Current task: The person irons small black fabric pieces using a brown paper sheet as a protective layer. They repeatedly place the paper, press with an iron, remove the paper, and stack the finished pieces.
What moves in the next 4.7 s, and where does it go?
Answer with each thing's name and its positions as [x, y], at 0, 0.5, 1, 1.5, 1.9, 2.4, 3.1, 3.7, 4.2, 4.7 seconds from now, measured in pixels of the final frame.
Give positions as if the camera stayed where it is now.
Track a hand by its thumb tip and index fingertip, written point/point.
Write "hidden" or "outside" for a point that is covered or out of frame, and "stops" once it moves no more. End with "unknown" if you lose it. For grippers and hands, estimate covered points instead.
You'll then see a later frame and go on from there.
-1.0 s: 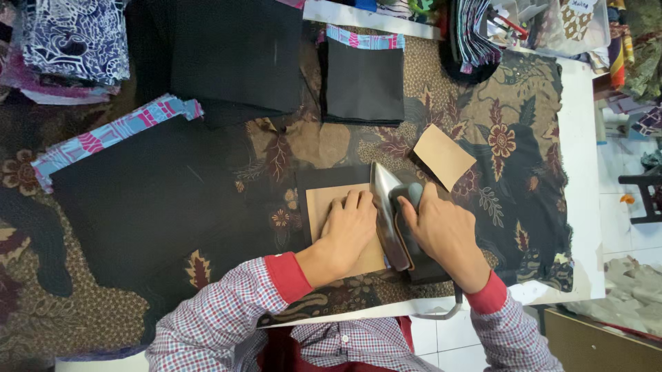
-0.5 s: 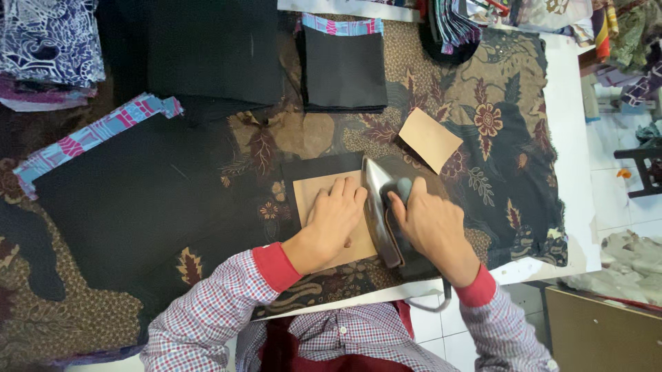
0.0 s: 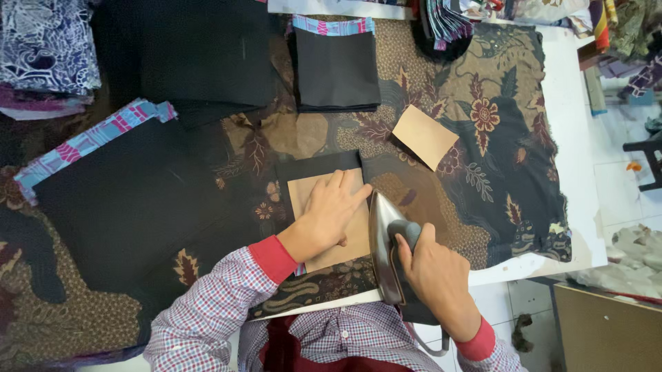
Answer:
black clothes iron: [399, 253] [515, 174] [521, 128] stops
small brown paper sheet: [425, 137] [425, 137] [425, 137] [408, 186] [374, 171] [371, 146] [423, 142] stops
left hand: [341, 245]/[368, 185] [342, 245]/[366, 190] [342, 244]/[365, 188] [342, 244]/[365, 186] [340, 242]/[358, 182] [340, 247]/[341, 211] [270, 247]/[266, 234] [297, 264]/[285, 230] [302, 262]/[297, 215] [297, 263]/[297, 215]
right hand: [399, 238]/[425, 243] [531, 181]/[540, 169] [452, 175]/[466, 158] [431, 207]/[400, 182] [390, 185]/[363, 168] [391, 159]/[367, 140] [314, 254]/[299, 216] [316, 252]/[301, 216] [316, 252]/[311, 217] [483, 165]/[526, 155]

